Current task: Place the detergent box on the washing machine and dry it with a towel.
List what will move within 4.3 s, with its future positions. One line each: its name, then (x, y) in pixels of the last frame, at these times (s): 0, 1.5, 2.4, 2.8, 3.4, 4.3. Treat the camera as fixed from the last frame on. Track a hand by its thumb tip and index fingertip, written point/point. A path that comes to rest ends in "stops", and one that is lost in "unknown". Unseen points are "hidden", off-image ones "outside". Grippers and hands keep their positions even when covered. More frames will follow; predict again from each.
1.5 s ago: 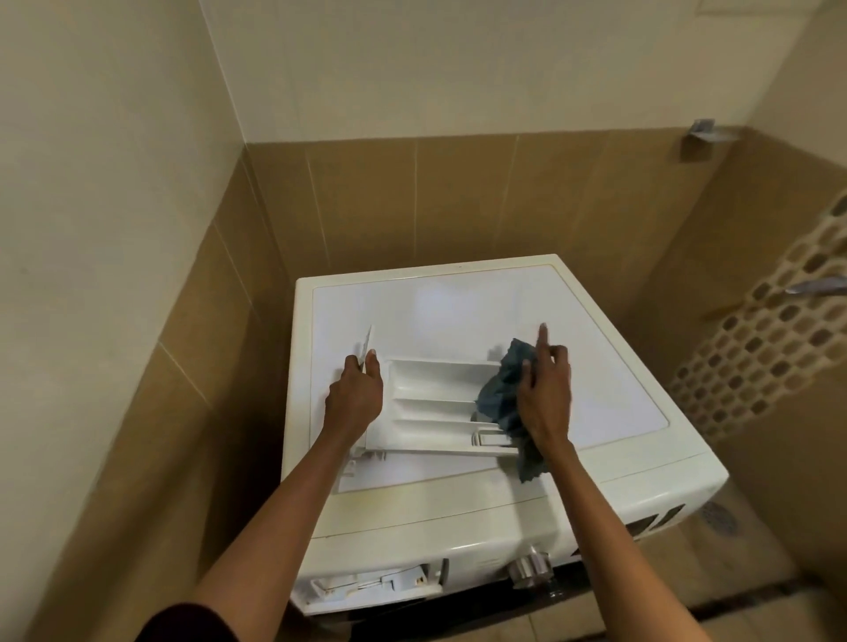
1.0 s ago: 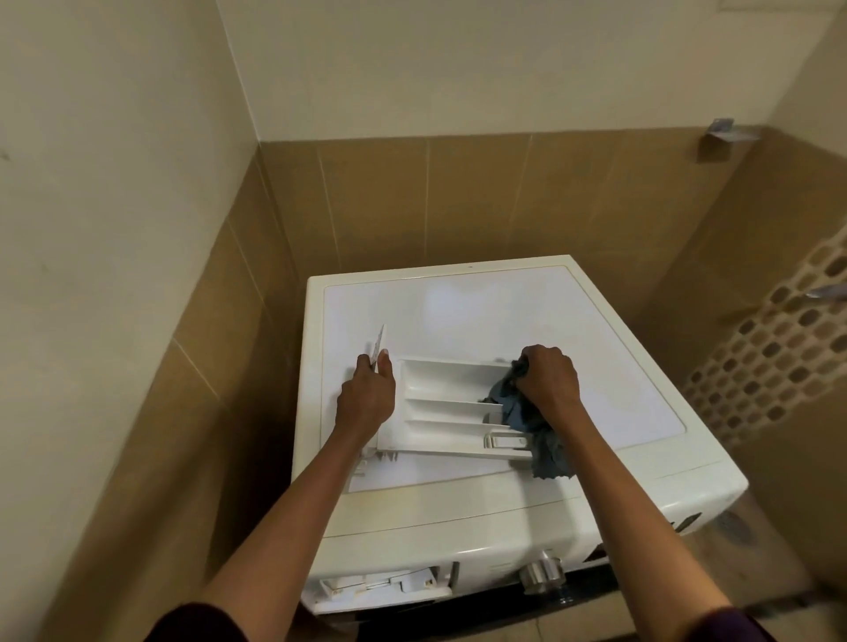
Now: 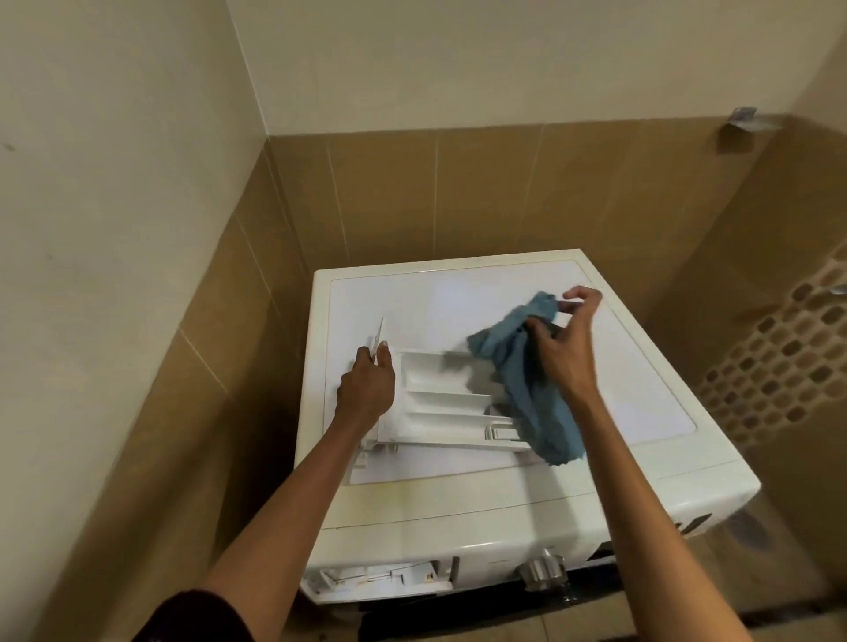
blue towel: (529, 376) (466, 408) (435, 406) (477, 407) (444, 414) (561, 400)
right hand: (534, 315)/(561, 292) (447, 411)/(456, 424) (421, 400)/(422, 404) (504, 392)/(507, 414) (457, 447)/(458, 451) (596, 380)/(584, 391)

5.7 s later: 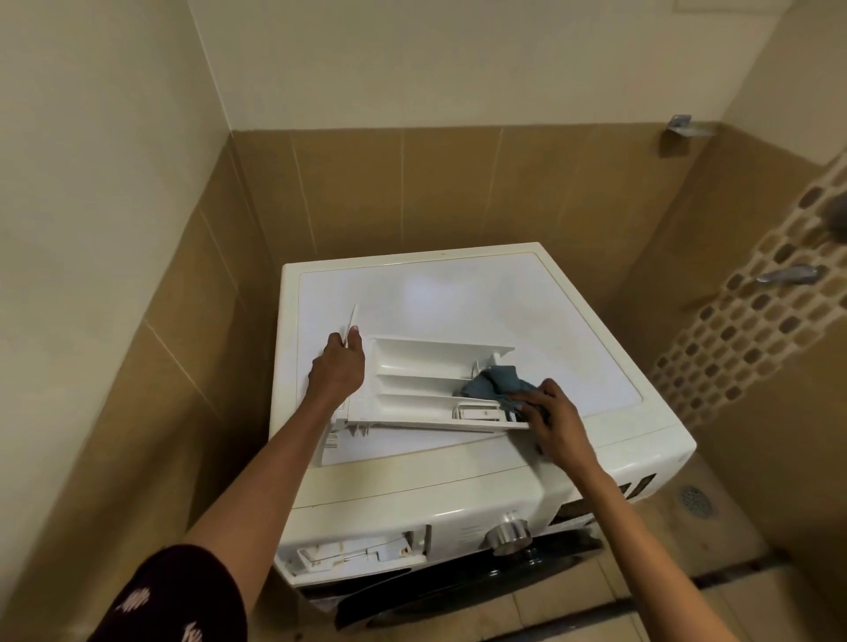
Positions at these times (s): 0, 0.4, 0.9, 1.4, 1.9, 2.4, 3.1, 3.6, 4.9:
blue towel: (502, 389) (378, 396) (430, 396) (422, 405) (527, 412) (513, 293) (479, 297) (480, 298) (435, 348)
left hand: (354, 328)/(339, 336) (353, 326)/(337, 335) (354, 323)/(337, 328) (350, 326)/(333, 330) (341, 327)/(328, 334) (359, 331)/(352, 315) (358, 354)/(340, 330) (349, 294)/(347, 324) (341, 291)/(325, 294)
right hand: (519, 402)/(506, 391) (361, 431)/(347, 413) (432, 417)/(429, 402) (427, 424)/(431, 411) (544, 422)/(536, 398) (530, 291)/(520, 276) (505, 261)/(493, 291) (500, 225)/(506, 240) (420, 368)/(437, 387)

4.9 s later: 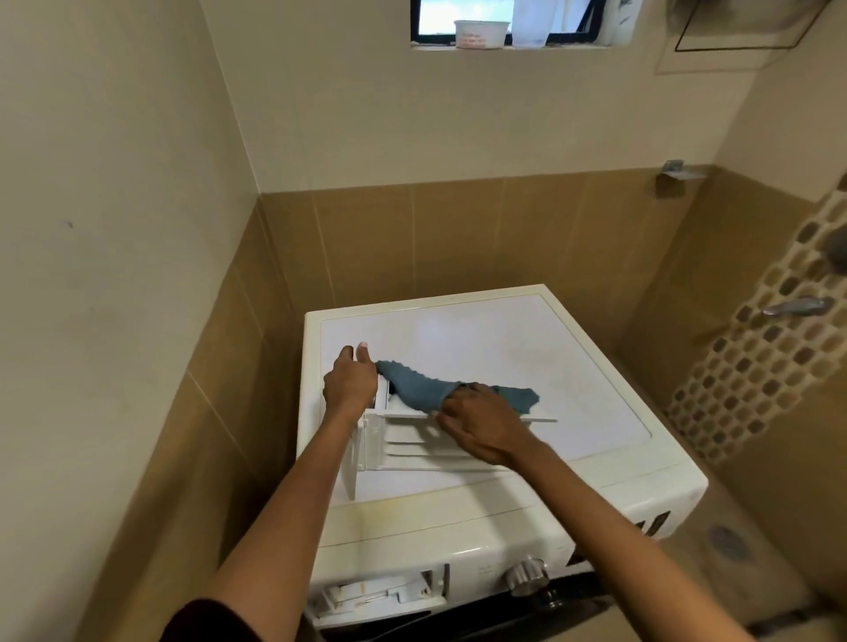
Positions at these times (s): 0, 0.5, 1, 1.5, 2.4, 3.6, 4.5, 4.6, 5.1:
blue towel: (447, 393) (454, 396) (463, 388) (525, 434) hidden (547, 430) (539, 436) (541, 427) (478, 384)
right hand: (433, 412)/(450, 429) (415, 413)/(434, 429) (465, 396)/(463, 410) (481, 381)/(471, 389) (451, 391)/(461, 408) (534, 377)/(534, 387) (546, 405)/(523, 400) (553, 394)/(533, 394) (448, 383)/(431, 392)

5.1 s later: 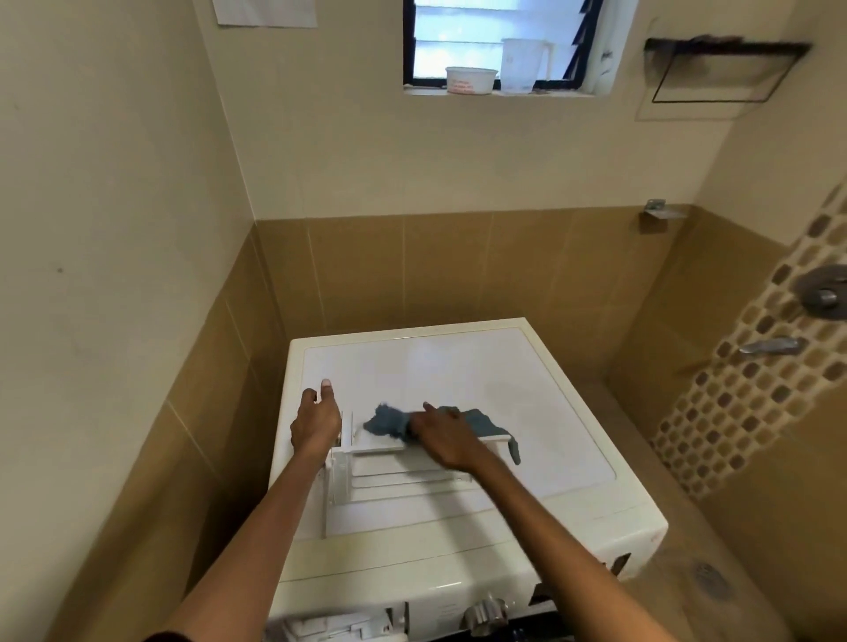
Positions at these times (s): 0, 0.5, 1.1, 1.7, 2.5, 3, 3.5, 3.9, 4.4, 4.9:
white detergent drawer: (402, 463) (396, 459) (396, 460) (389, 450) (383, 400) (416, 375) (426, 414) (434, 420) (434, 413) (441, 420)
blue towel: (443, 424) (441, 431) (416, 427) (498, 410) (444, 393) (467, 395) (525, 395) (494, 369) (473, 343) (487, 360)
left hand: (324, 381)/(309, 387) (315, 381)/(303, 389) (314, 380)/(300, 389) (307, 379)/(290, 394) (359, 312)/(354, 339) (365, 351)/(367, 359) (366, 326)/(374, 339) (361, 326)/(383, 338) (390, 343)/(386, 341) (421, 359)/(398, 334)
right hand: (414, 422)/(398, 429) (454, 419)/(438, 410) (422, 416)/(404, 406) (489, 362)/(470, 355) (420, 333)/(416, 313) (476, 329)/(480, 319) (544, 351)/(533, 337) (415, 353)/(406, 324) (483, 355)/(456, 344) (394, 353)/(365, 338)

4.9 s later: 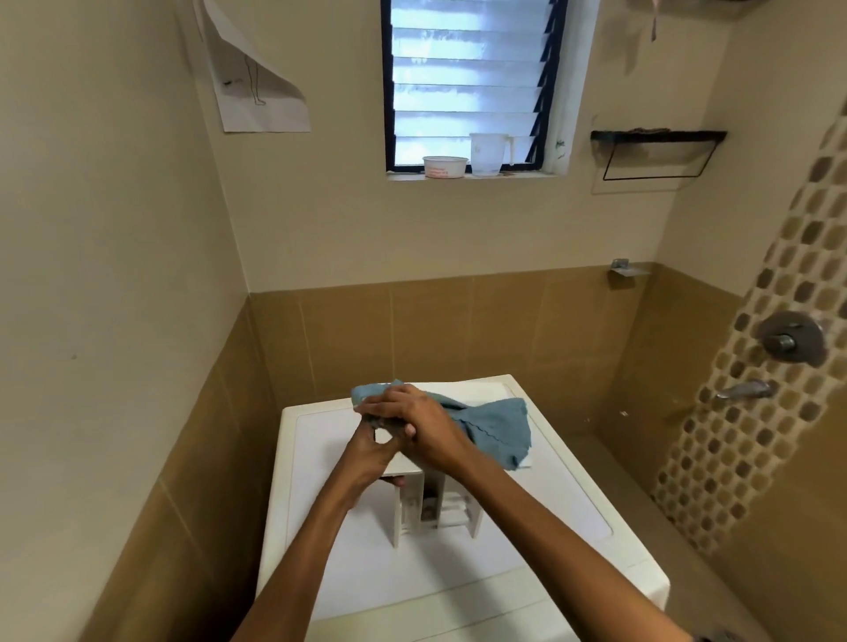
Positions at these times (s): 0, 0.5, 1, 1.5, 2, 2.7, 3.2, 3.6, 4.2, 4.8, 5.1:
white detergent drawer: (434, 483) (435, 477) (433, 474) (429, 472) (397, 407) (377, 446) (384, 490) (392, 493) (398, 495) (407, 493) (398, 492)
blue towel: (474, 421) (471, 388) (444, 395) (516, 488) (489, 504) (491, 465) (452, 495) (397, 407) (392, 426) (407, 410) (459, 452)
left hand: (412, 424)/(389, 399) (419, 434)/(395, 409) (420, 430)/(394, 406) (409, 425)/(384, 401) (312, 398)/(320, 405) (256, 422)/(248, 419) (355, 450)/(350, 417) (358, 451)/(359, 419) (372, 449)/(371, 416) (377, 451)/(380, 409) (366, 454)/(362, 414)
right hand: (386, 419)/(359, 406) (476, 381)/(458, 373) (462, 409)/(441, 406) (497, 436)/(484, 428) (492, 424)/(476, 448) (421, 391)/(428, 376) (375, 456)/(387, 420) (396, 411)/(368, 401) (407, 427)/(385, 420) (406, 420)/(392, 399) (469, 415)/(441, 423)

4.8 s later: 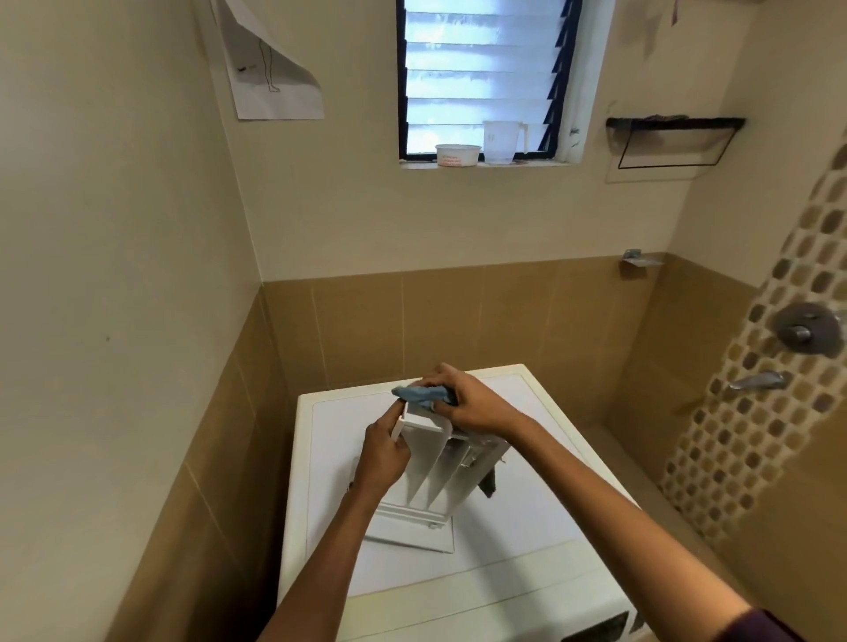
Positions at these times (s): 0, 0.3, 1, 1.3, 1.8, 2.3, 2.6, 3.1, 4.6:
blue towel: (430, 396) (482, 437) (495, 423) (503, 455) (527, 460) (485, 506) (515, 458) (444, 455) (474, 488)
left hand: (400, 435)/(402, 394) (389, 438)/(384, 400) (391, 435)/(389, 397) (397, 431)/(399, 391) (394, 439)/(388, 396) (412, 439)/(411, 395) (391, 431)/(374, 395) (413, 419)/(386, 388) (402, 422)/(382, 377)
right hand: (430, 405)/(416, 385) (492, 401)/(463, 409) (503, 400)/(474, 409) (498, 418)/(468, 423) (527, 414)/(498, 412) (498, 455)/(480, 459) (521, 418)/(512, 404) (416, 451)/(411, 431) (442, 501)/(433, 506)

